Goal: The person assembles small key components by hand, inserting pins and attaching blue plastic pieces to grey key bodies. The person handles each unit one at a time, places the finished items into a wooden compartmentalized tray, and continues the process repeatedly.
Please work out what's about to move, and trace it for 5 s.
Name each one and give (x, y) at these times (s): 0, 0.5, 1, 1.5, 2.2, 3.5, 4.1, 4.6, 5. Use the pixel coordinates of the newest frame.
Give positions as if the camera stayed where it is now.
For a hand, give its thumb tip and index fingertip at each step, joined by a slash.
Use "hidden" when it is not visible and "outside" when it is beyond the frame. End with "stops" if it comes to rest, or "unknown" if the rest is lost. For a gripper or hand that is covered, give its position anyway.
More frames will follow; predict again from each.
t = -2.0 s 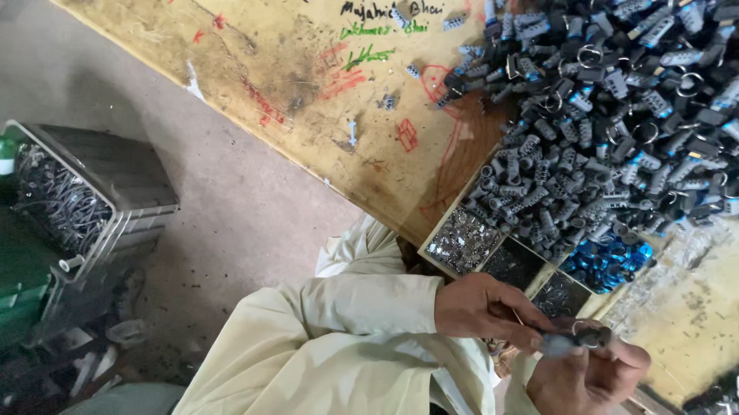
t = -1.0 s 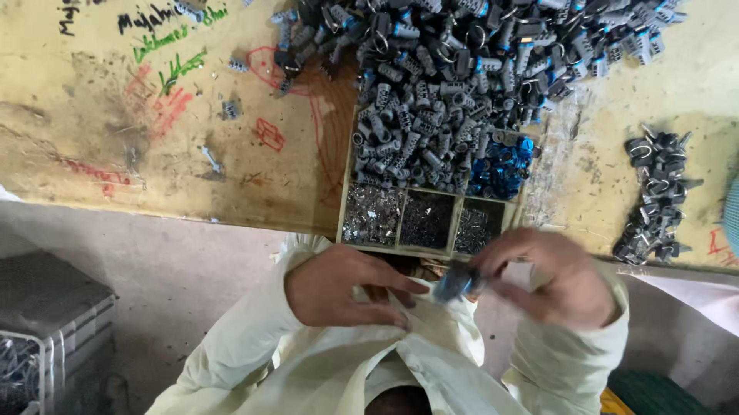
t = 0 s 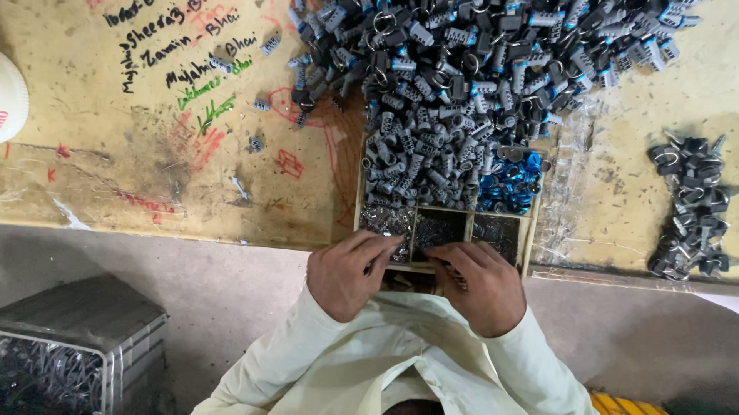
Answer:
small metal lock plate: hidden (425, 270) (455, 272) (450, 268) (455, 278) (437, 303) (410, 266) (440, 273) hidden
grey lock cylinder body: hidden hidden hidden hidden hidden hidden (464, 228) (451, 284) (446, 275)
left hand: (392, 251)/(396, 236) (406, 283)/(413, 266) (446, 275)/(454, 265) (437, 276)/(444, 267) (451, 284)/(456, 278) (425, 301)/(432, 293) (407, 273)/(408, 262) (432, 277)/(428, 272) (432, 286)/(420, 273)
right hand: (439, 268)/(434, 251) (447, 272)/(446, 256) (472, 272)/(469, 271) (455, 275)/(463, 274) (505, 266)/(512, 261) (444, 305)/(449, 292) (463, 241)/(469, 216) (457, 292)/(466, 273) (456, 274)/(463, 262)

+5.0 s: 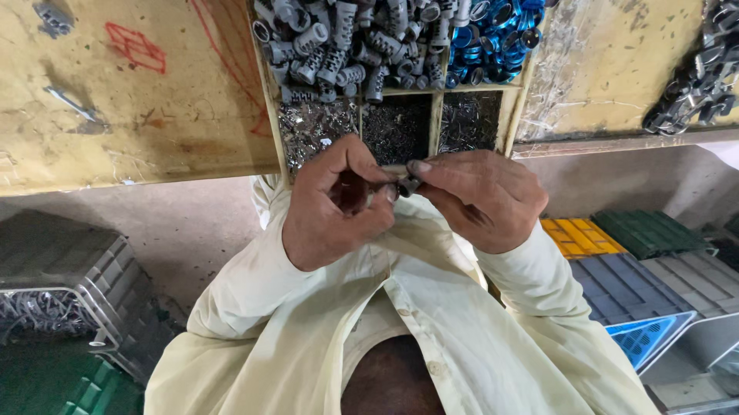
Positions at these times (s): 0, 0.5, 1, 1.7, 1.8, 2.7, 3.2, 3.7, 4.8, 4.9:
grey lock cylinder body: (406, 184) (392, 182) (399, 186) (431, 191) (423, 190) (439, 211) (453, 196) (433, 194) (580, 120) (580, 120)
blue lock cap: hidden hidden hidden (442, 181) (432, 179) (453, 213) (465, 198) (445, 194) (575, 116) (575, 116)
pair of black keys on a ring: hidden hidden hidden hidden hidden hidden (560, 151) (483, 162) (568, 111) (568, 111)
left hand: (390, 202)/(370, 188) (390, 190)/(371, 177) (390, 210)/(405, 174) (418, 206)/(435, 174) (415, 203)/(430, 170) (420, 223)/(427, 199) (431, 205)/(443, 182) (418, 201)/(424, 183) (340, 193)/(342, 176) (336, 200)/(339, 181)
right hand: (420, 178)/(430, 166) (415, 182)/(409, 175) (416, 196)/(423, 183) (451, 191)/(461, 168) (444, 192)/(452, 170) (667, 36)/(682, 11) (567, 159)/(607, 113) (477, 204)/(501, 190) (412, 158)/(416, 140) (406, 167)/(410, 149)

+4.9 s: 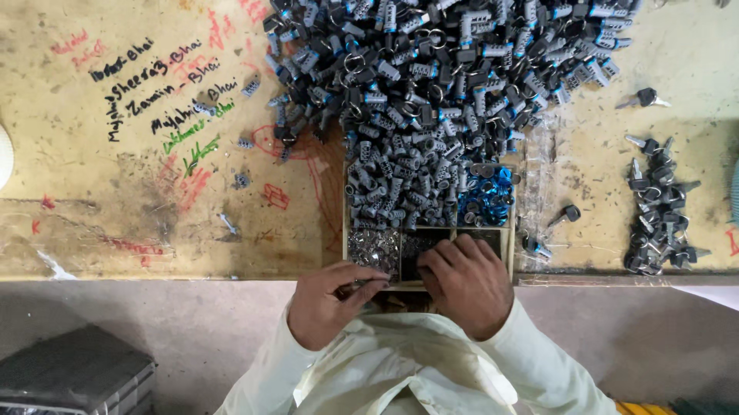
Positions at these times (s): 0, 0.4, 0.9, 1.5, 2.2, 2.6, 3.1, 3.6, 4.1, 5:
small metal lock plate: hidden (409, 279) (418, 282) (424, 301) (428, 314) (429, 314) (424, 311) (417, 312) (452, 298) (400, 310)
left hand: (378, 291)/(381, 279) (397, 284)/(399, 270) (404, 288)/(409, 276) (415, 303)/(422, 292) (413, 317)/(423, 305) (416, 320)/(422, 306) (416, 317)/(419, 304) (409, 316)/(416, 308) (441, 299)/(452, 297) (392, 315)/(396, 305)
right hand: (423, 276)/(425, 264) (422, 287)/(425, 273) (437, 291)/(435, 279) (437, 315)/(440, 256) (440, 320)/(431, 271) (440, 321)/(430, 273) (433, 317)/(433, 281) (464, 277)/(469, 274) (455, 304)/(471, 298) (412, 313)/(409, 303)

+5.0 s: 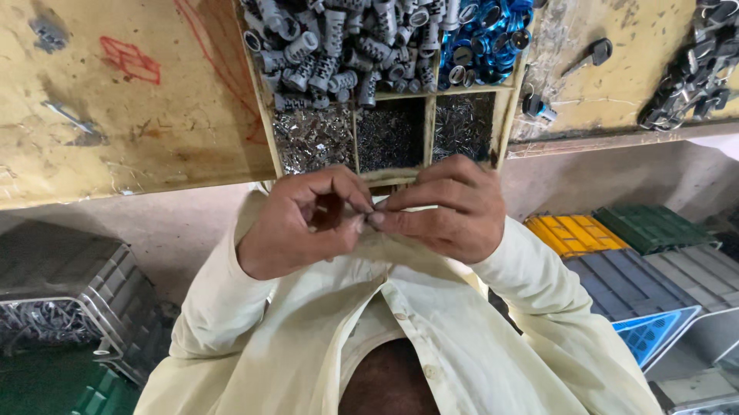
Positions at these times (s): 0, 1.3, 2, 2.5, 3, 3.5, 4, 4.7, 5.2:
grey lock cylinder body: (547, 113) (547, 113) (547, 113) (547, 113) (547, 113) (547, 113) (547, 113) (551, 124) (472, 129)
blue lock cap: (542, 110) (542, 110) (542, 110) (542, 110) (542, 110) (542, 110) (542, 110) (502, 130) (472, 145)
pair of black keys on a ring: (531, 104) (531, 104) (531, 104) (531, 104) (531, 104) (531, 104) (531, 104) (549, 101) (463, 166)
small metal lock plate: (368, 217) (376, 203) hidden hidden hidden hidden hidden hidden hidden
grey lock cylinder body: hidden (402, 195) (389, 196) (385, 180) (380, 195) (406, 198) (413, 198) (434, 210) (403, 203)
blue lock cap: hidden hidden hidden hidden hidden (423, 187) (418, 197) (444, 212) (415, 202)
left hand: (357, 222)/(362, 209) (369, 216)/(371, 198) (376, 211)/(357, 196) (385, 202)/(371, 181) (377, 210)/(385, 182) (398, 222)/(414, 190) (405, 211)/(414, 184) (431, 227)/(443, 195) (406, 222)/(415, 193)
right hand: (387, 218)/(382, 213) (408, 204)/(400, 177) (402, 190)/(390, 179) (407, 183)/(401, 171) (449, 119)/(452, 115) (428, 196)/(450, 197) (433, 203)/(436, 191) (559, 85)/(580, 68) (475, 208)/(462, 199)

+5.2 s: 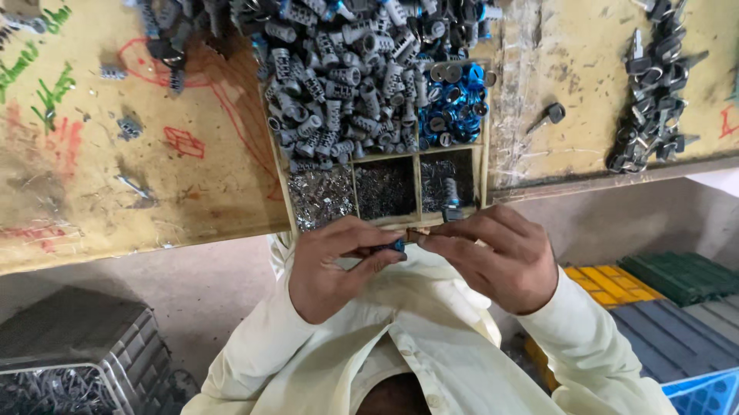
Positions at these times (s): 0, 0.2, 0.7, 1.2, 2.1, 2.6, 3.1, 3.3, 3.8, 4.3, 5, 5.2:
grey lock cylinder body: (450, 190) (402, 236) hidden hidden hidden hidden hidden hidden hidden hidden hidden hidden
blue lock cap: (451, 203) (408, 247) hidden hidden hidden hidden hidden hidden hidden hidden hidden hidden
pair of black keys on a ring: (446, 220) (411, 260) hidden hidden hidden hidden hidden hidden hidden hidden hidden hidden
grey lock cylinder body: (389, 247) (377, 274) hidden hidden hidden hidden hidden hidden hidden hidden hidden hidden
blue lock cap: (398, 246) (386, 274) hidden hidden hidden hidden hidden hidden hidden hidden hidden hidden
small metal lock plate: hidden hidden hidden hidden (370, 211) (397, 217) (398, 225) (396, 227) (404, 230) (401, 226) (389, 230) (382, 233)
left hand: (393, 262)/(398, 239) (371, 282)/(379, 263) (334, 247)/(320, 212) (329, 238)/(325, 220) (355, 228)/(354, 212) (379, 227)/(389, 213) (384, 234)/(390, 218) (383, 236)/(388, 224) (390, 237)/(396, 222) (388, 237)/(395, 222) (381, 243)/(381, 229) (378, 243)/(374, 236)
right hand: (448, 249)/(433, 240) (415, 284)/(396, 274) (391, 138)/(393, 103) (379, 226)/(375, 206) (393, 214)/(392, 201) (416, 218)/(419, 217) (415, 223)/(415, 225) (415, 222)/(415, 224) (417, 227)/(418, 226) (423, 219)/(415, 231) (403, 233)/(410, 228) (403, 217)/(406, 210)

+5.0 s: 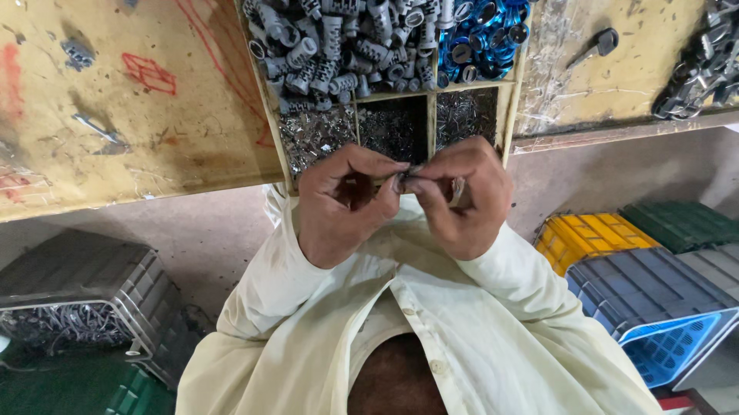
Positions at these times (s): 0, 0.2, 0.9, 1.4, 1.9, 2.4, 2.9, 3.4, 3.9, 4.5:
small metal lock plate: (405, 174) (396, 178) (412, 177) (399, 185) (473, 180) (476, 176) (456, 171) (417, 187) (335, 169) (402, 201)
left hand: (395, 191)/(396, 174) (391, 190)/(387, 181) (404, 197)/(398, 182) (393, 194)/(398, 181) (465, 203)/(464, 180) (467, 192)/(472, 171) (437, 175)/(450, 173) (412, 195)/(412, 180) (341, 182)/(339, 166) (392, 211)/(387, 200)
right hand: (421, 177)/(431, 172) (421, 157)/(427, 149) (426, 184)/(431, 171) (460, 142)/(464, 132) (476, 176)/(476, 163) (486, 180)/(495, 169) (461, 175)/(480, 175) (424, 188)/(436, 179) (371, 100)/(371, 71) (434, 202)/(435, 189)

